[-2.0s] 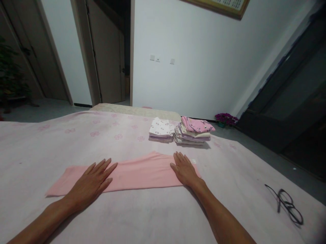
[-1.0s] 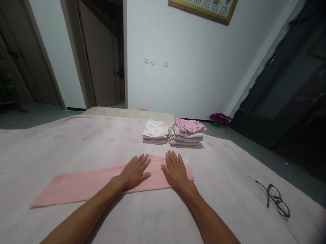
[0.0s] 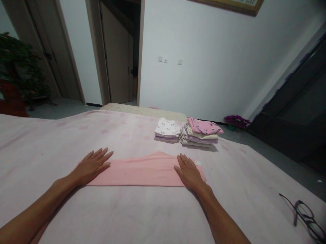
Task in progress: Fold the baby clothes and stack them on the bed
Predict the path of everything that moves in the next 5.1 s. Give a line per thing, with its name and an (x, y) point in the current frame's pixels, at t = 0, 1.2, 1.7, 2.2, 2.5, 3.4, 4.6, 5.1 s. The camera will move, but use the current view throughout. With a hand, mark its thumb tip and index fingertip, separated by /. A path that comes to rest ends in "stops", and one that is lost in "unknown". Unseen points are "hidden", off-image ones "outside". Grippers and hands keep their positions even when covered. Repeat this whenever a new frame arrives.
pink baby pants: (140, 171) (140, 171) (140, 171) (139, 170) (151, 171) (161, 166) (162, 165) (161, 170)
left hand: (108, 164)/(112, 153) (88, 157)/(84, 158) unknown

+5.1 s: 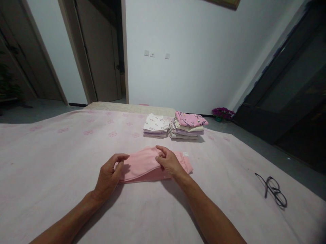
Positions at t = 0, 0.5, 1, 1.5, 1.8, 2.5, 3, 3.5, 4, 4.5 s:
pink baby pants: (148, 165) (159, 164) (160, 164) (162, 165) (160, 161) (159, 165) (144, 165) (142, 167) stops
left hand: (123, 161)/(128, 159) (138, 175)/(143, 170) (141, 181)/(146, 170) (142, 182)/(148, 175) (152, 175)/(156, 164) (136, 159)/(132, 148) (122, 155)/(121, 145) (129, 179)/(130, 176) (128, 182)/(129, 183) (126, 182)/(126, 185)
right hand: (156, 159)/(155, 147) (178, 159)/(176, 146) (185, 162)/(181, 149) (188, 162)/(182, 153) (160, 170)/(158, 157) (180, 160)/(189, 149) (170, 160)/(175, 148) (165, 159)/(165, 158) (164, 159)/(166, 159) (166, 169)/(165, 169)

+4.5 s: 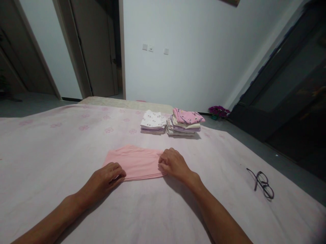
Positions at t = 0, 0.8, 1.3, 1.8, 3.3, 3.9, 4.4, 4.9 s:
pink baby pants: (139, 163) (139, 164) (133, 162) (133, 162) (156, 161) (154, 155) (151, 162) (150, 145)
left hand: (123, 177)/(123, 179) (121, 178)/(119, 181) (132, 182)/(138, 163) unknown
right hand: (162, 164)/(162, 164) (167, 170)/(165, 173) (140, 173)/(141, 157) (142, 169)/(144, 154) (163, 156)/(161, 142) (160, 154)/(162, 145) (162, 155)/(166, 153) (155, 134)/(155, 129)

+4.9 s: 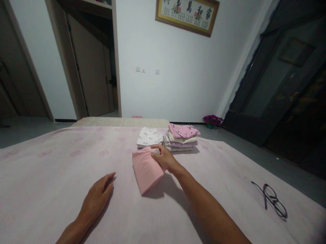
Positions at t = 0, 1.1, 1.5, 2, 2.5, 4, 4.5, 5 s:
pink baby pants: (147, 169) (149, 134) (147, 137) (147, 137) (147, 137) (147, 137) (147, 137) (144, 138)
left hand: (111, 183)/(114, 174) (112, 184)/(116, 177) (113, 184)/(118, 179) (112, 183)/(118, 180) (113, 185)/(119, 181) (90, 202)/(93, 186) stops
right hand: (152, 155)/(152, 149) (158, 132)/(162, 127) (142, 135)/(145, 129) (145, 136)/(145, 133) (144, 181)/(144, 169) (155, 182)/(152, 175) (158, 137)/(158, 138) (148, 136)/(150, 139)

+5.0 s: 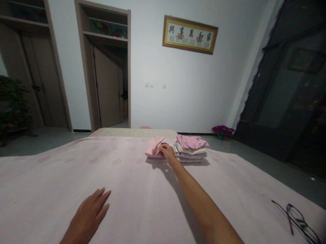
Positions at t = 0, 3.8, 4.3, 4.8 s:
pink baby pants: (155, 148) (39, 211) hidden hidden
white patterned baby garment: hidden (77, 169) (59, 186) (39, 189)
lilac baby garment: (156, 159) (156, 159) (156, 149) (149, 158)
right hand: (159, 146)/(160, 150) (168, 166)/(166, 164) (163, 156)/(161, 153) (155, 144)/(154, 145)

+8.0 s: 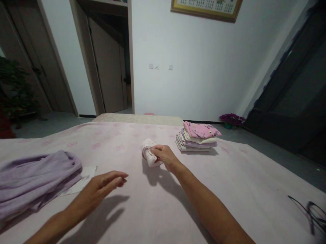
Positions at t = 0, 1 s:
pale striped baby garment: (151, 153) (151, 180)
left hand: (122, 178)/(122, 175) (155, 207)/(150, 206)
right hand: (149, 149)/(150, 154) (163, 152)/(160, 159)

